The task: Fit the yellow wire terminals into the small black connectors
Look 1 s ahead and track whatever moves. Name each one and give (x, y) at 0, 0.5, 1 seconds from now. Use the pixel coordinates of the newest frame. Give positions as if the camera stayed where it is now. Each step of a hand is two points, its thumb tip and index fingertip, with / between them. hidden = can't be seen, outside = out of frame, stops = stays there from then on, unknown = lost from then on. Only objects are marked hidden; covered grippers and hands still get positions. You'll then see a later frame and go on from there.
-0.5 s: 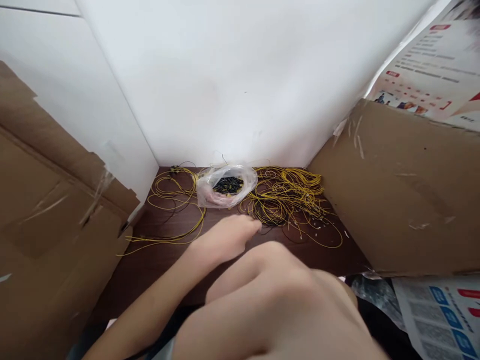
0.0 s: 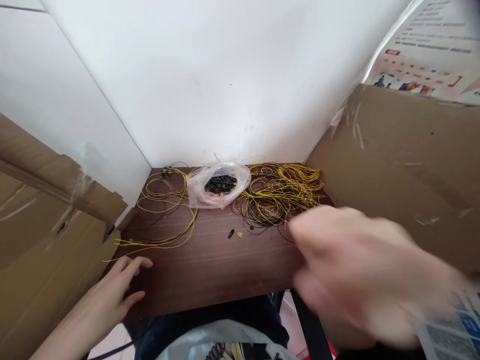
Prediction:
right hand: (304, 250)/(297, 278) (238, 208)/(238, 197) (244, 188)/(233, 192)

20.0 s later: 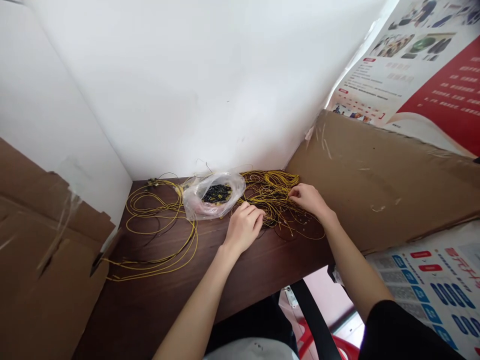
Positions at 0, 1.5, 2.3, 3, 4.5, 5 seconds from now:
thin yellow and black wire strand: hidden (260, 205) (241, 194) (237, 195) (244, 201) (248, 192)
left hand: (262, 215)/(266, 217) (260, 205)/(258, 203) (222, 186)/(227, 181) (244, 195)/(247, 194) (248, 192)/(255, 189) (264, 186)/(272, 188)
right hand: (293, 197)/(289, 198) (269, 209)/(264, 206) (266, 205)/(262, 204) (264, 205)/(259, 205) (284, 213)/(277, 210) (269, 187)/(274, 176)

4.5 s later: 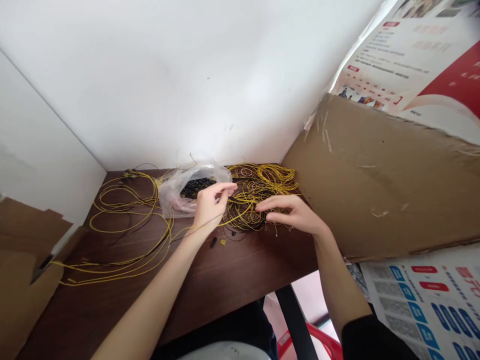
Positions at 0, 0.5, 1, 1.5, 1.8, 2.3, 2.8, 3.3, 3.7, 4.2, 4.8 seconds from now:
large bundle of yellow and black wires: (261, 190) (261, 190) (256, 191) (275, 157) (307, 132) (328, 135) (346, 124) (324, 135) (330, 137) (297, 165) hidden
thin yellow and black wire strand: (223, 200) (229, 190) (207, 212) (207, 212) hidden hidden hidden hidden hidden hidden hidden
left hand: (230, 190)/(239, 186) (248, 184)/(258, 186) (227, 163)/(234, 166) (234, 164)/(238, 156) (273, 160)/(246, 110) (235, 99)/(233, 93) (262, 124)/(254, 139) (265, 60)/(262, 90) (253, 116)/(253, 131) (238, 165)/(237, 159) (275, 118)/(270, 139)
right hand: (268, 216)/(260, 212) (260, 183)/(267, 171) (264, 180)/(264, 179) (299, 135)/(299, 134) (326, 81)/(332, 95) (346, 111)/(340, 122) (381, 64)/(376, 89) (316, 131)/(315, 136) (349, 92)/(345, 102) (321, 131)/(327, 143) (307, 147)/(312, 156)

